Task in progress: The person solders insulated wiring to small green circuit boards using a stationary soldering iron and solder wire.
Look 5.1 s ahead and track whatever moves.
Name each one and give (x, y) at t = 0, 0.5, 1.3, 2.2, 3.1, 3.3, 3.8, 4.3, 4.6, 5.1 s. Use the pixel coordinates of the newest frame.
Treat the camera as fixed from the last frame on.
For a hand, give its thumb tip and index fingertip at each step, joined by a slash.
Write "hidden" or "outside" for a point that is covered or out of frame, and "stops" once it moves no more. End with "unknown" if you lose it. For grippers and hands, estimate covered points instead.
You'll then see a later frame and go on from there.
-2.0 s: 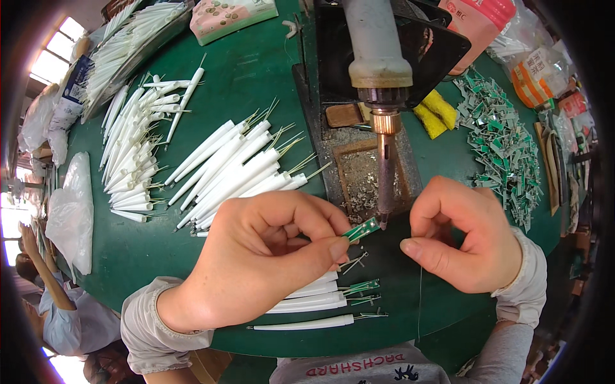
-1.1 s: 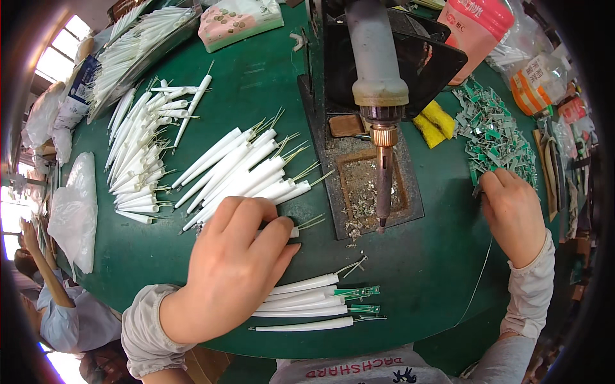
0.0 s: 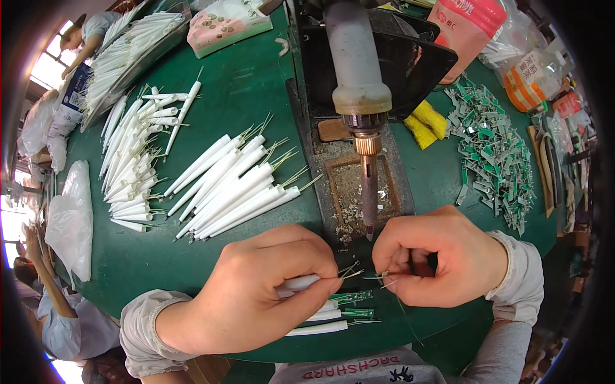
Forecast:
white tapered tube with wire leads: (290, 285) (240, 291) (288, 296) (291, 291) (300, 264) (298, 261) (293, 255) (293, 253) (232, 304) (288, 289)
small green circuit board: (376, 276) (360, 288) (354, 279) (356, 273) (360, 240) (355, 233) (358, 233) (347, 250) (357, 296) (359, 304)
thin solder wire: (403, 309) (389, 312) (386, 307) (385, 303) (418, 279) (408, 281) (393, 290) (456, 274) (479, 266) (477, 255)
left hand: (327, 286)/(329, 277) (330, 299)/(338, 300) (336, 301)/(335, 293) (336, 290)/(338, 286) (344, 260)/(333, 258) (341, 251)/(330, 248) (342, 252)/(332, 245) (331, 266)/(323, 266) (337, 302)/(334, 304) (283, 215)/(288, 197)
right hand: (393, 282)/(392, 268) (376, 296)/(374, 285) (383, 279)/(380, 270) (384, 272)/(378, 261) (411, 221)/(421, 209) (406, 231)/(416, 216) (391, 249)/(397, 227) (388, 271)/(401, 263) (461, 151)/(464, 149) (458, 144)/(458, 136)

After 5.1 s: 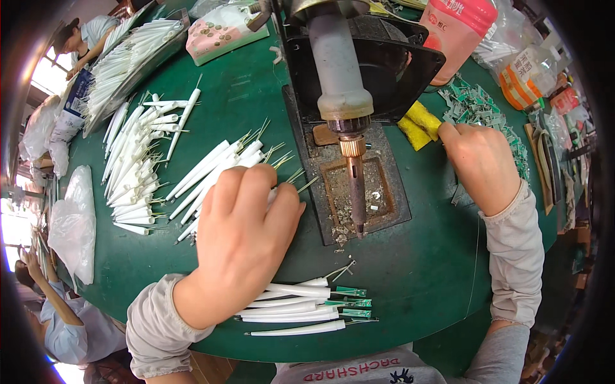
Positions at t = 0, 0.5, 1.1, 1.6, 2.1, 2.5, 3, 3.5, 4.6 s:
white tapered tube with wire leads: (267, 196) (275, 238) (292, 292) (283, 290) (286, 282) (290, 284) (291, 292) (290, 289) (292, 298)
small green circuit board: hidden hidden (428, 233) (368, 282) (373, 306) (374, 298) (375, 287) (376, 275) (356, 287)
white tapered tube with wire leads: (259, 206) (274, 245) (256, 241) stops
thin solder wire: (477, 254) (480, 261) (468, 290) (430, 318) (442, 335) (442, 336) (433, 346) (421, 298) (404, 302)
left hand: (284, 217)/(288, 198) (288, 257)/(297, 237) (315, 286)/(320, 273) (315, 290)/(322, 279) (324, 286)/(328, 277) (329, 292)/(335, 284) (334, 295)/(337, 288) (335, 297)/(337, 289) (338, 302)/(338, 298)
right hand: (456, 145)/(455, 137) (476, 172)/(475, 165) (442, 231)/(443, 224) (388, 270)/(395, 265) (392, 303)/(389, 289) (389, 302)/(385, 290) (398, 292)/(393, 273) (390, 277)/(388, 266) (382, 288)/(377, 280)

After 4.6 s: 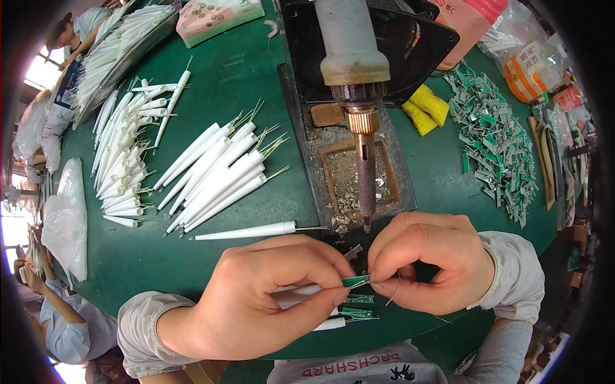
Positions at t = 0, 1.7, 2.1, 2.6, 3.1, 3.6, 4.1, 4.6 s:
white tapered tube with wire leads: (288, 293) (290, 253) (289, 232) (261, 266) (241, 289) (295, 290) stops
small green circuit board: (357, 280) (360, 227) (365, 223) (352, 225) (352, 290) (349, 275) stops
white tapered tube with wire leads: (250, 231) (250, 231) (250, 231) (250, 231) (250, 231) (245, 233) (284, 279) (287, 275)
thin solder wire: (408, 298) (408, 281) (395, 283) (410, 282) (487, 252) (483, 255) (480, 253) (457, 275)
left hand: (337, 297)/(338, 294) (335, 247)/(333, 238) (339, 242)/(333, 233) (328, 241)/(323, 236) (331, 303)/(331, 301) (288, 242)/(291, 225) (316, 278)/(318, 253) (326, 286)/(328, 274)
right hand: (385, 282)/(380, 274) (419, 234)/(427, 212) (405, 240)/(402, 223) (411, 231)/(413, 219) (474, 161)/(480, 151) (475, 153)/(477, 145) (476, 155)/(471, 142) (440, 210)/(437, 198)

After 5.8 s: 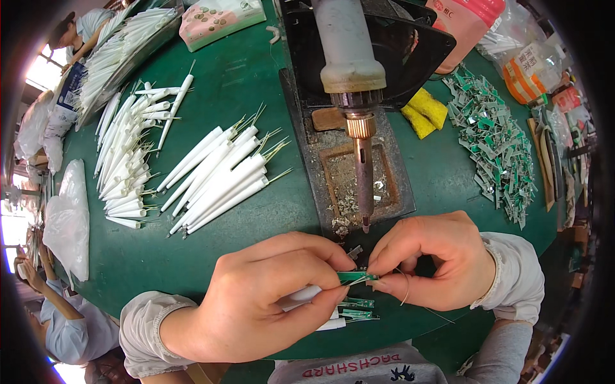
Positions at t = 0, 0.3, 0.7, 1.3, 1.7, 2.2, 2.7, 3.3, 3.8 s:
white tapered tube with wire leads: (293, 297) (288, 288) (300, 259) (299, 255) (290, 267) (281, 279) (284, 284) (285, 272) (285, 272)
small green circuit board: (357, 277) (359, 275) (357, 237) (358, 231) (362, 224) (337, 269) (349, 275) (346, 263) (346, 263)
white tapered tube with wire leads: (230, 204) (230, 204) (230, 204) (230, 204) (230, 204) (230, 204) (230, 204) (220, 202) (238, 224)
thin solder wire: (413, 300) (412, 297) (407, 288) (395, 283) (390, 285) (468, 309) (500, 262) (487, 261) (483, 256)
left hand: (334, 293)/(337, 289) (334, 285)/(333, 285) (334, 256)/(330, 254) (334, 253)/(328, 245) (328, 241)/(323, 237) (316, 278)/(314, 278) (333, 300)/(336, 291) (254, 202)/(257, 176) (265, 224)/(273, 205)
right hand: (382, 280)/(383, 271) (384, 276)/(381, 265) (400, 251)/(410, 232) (395, 240)/(403, 223) (390, 235)/(394, 217) (452, 238)/(469, 215) (469, 184)/(480, 166) (468, 192)/(463, 165) (465, 191)/(464, 169)

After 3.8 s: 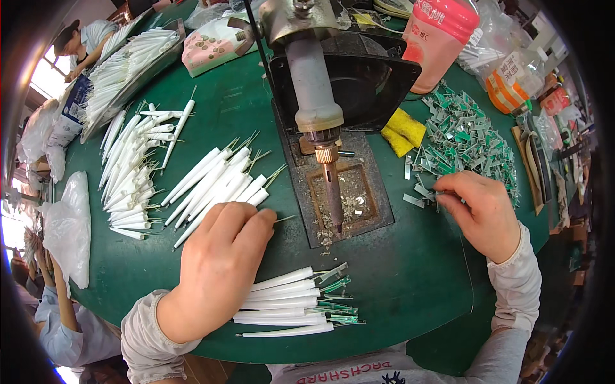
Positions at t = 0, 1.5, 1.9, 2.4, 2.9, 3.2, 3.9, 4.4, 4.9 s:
white tapered tube with wire leads: (235, 235) (278, 286) (244, 282) (278, 289) (279, 292) (278, 290) (284, 260) (282, 255) (275, 252)
small green circuit board: (434, 194) (377, 270) (351, 292) (337, 273) (340, 279) (341, 281) (338, 250) (342, 240) (337, 235)
thin solder wire: (466, 261) (454, 311) (408, 308) (404, 326) (399, 317) (400, 316) (393, 296) (378, 291) (374, 288)
left hand: (260, 237)/(266, 219) (315, 289)/(324, 277) (308, 294)/(326, 289) (324, 301)/(327, 292) (324, 301)/(327, 293) (324, 298)/(326, 291) (322, 264)/(321, 259) (325, 257)/(322, 251) (323, 255)/(317, 247)
right hand: (445, 202)/(443, 182) (390, 279)/(393, 265) (360, 295)/(353, 285) (365, 283)/(360, 281) (365, 289)/(364, 275) (364, 290)/(361, 276) (375, 253)/(375, 238) (365, 252)/(377, 244) (365, 248)/(378, 241)

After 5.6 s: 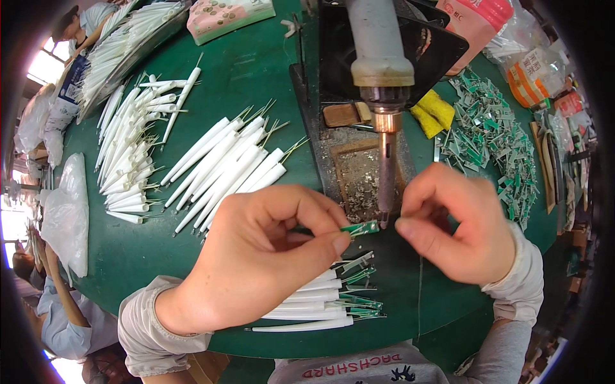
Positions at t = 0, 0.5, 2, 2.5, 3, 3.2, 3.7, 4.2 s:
white tapered tube with wire leads: (298, 267) (293, 279) hidden hidden hidden hidden hidden hidden
small green circuit board: (360, 228) (357, 270) hidden hidden hidden hidden hidden hidden
white tapered tube with wire leads: (257, 186) (257, 186) (289, 259) (300, 278) (308, 287) (308, 286) (299, 282) (297, 270)
small green circuit board: hidden (439, 192) (371, 274) (368, 265) (362, 260) (362, 262) (363, 262) (366, 241)
thin solder wire: (421, 278) (453, 270) (406, 299) (400, 305) (393, 306) (392, 307) (394, 306) (393, 295)
left hand: (342, 247)/(334, 244) (333, 280)/(333, 281) (306, 257)/(322, 227) (332, 278)/(338, 270) (342, 281)/(344, 275) (340, 281)/(342, 274) (339, 279)/(342, 274) (345, 260)/(345, 255)
right hand: (418, 218)/(424, 211) (455, 199)/(459, 192) (392, 275)/(400, 264) (389, 272)/(371, 260) (386, 263)/(380, 253) (385, 264)/(379, 255) (388, 261)/(383, 254) (396, 243)/(393, 219)

